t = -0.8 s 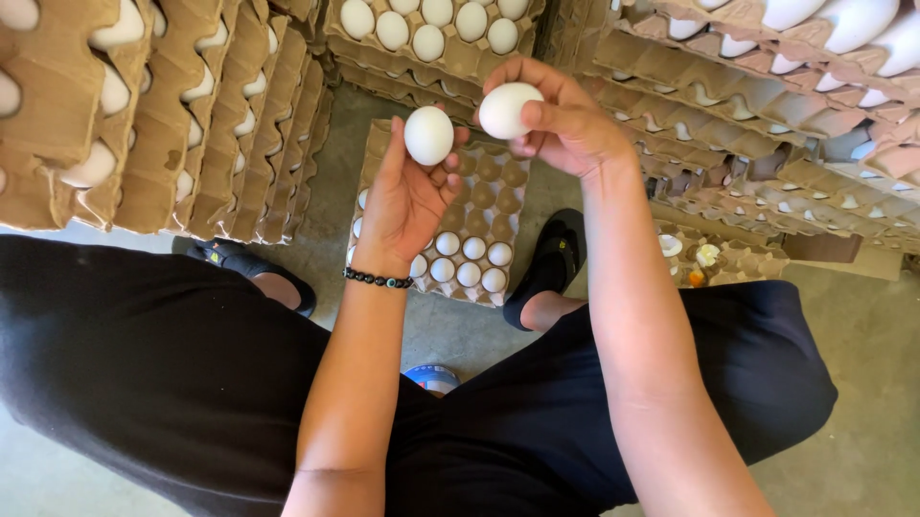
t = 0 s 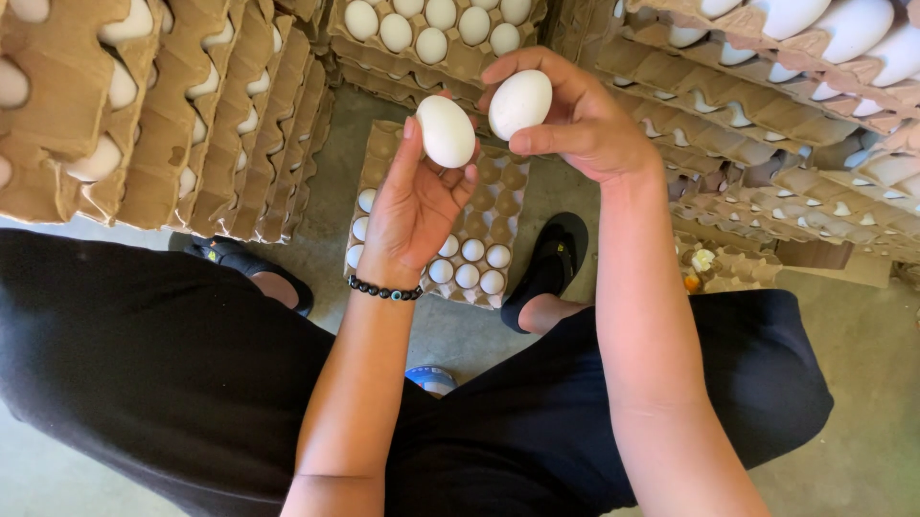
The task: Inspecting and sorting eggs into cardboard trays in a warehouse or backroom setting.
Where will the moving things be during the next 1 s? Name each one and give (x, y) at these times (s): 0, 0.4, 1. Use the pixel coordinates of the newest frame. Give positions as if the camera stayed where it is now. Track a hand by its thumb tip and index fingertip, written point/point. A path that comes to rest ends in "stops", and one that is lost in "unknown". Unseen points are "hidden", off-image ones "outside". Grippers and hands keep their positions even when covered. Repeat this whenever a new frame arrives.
white egg: (446, 131) (452, 136) (454, 185)
white egg: (519, 105) (520, 105) (502, 174)
left hand: (405, 126)/(442, 102) (408, 127)/(453, 123) (462, 186)/(446, 173)
right hand: (514, 148)/(500, 75) (534, 133)/(501, 79) (503, 172)/(501, 158)

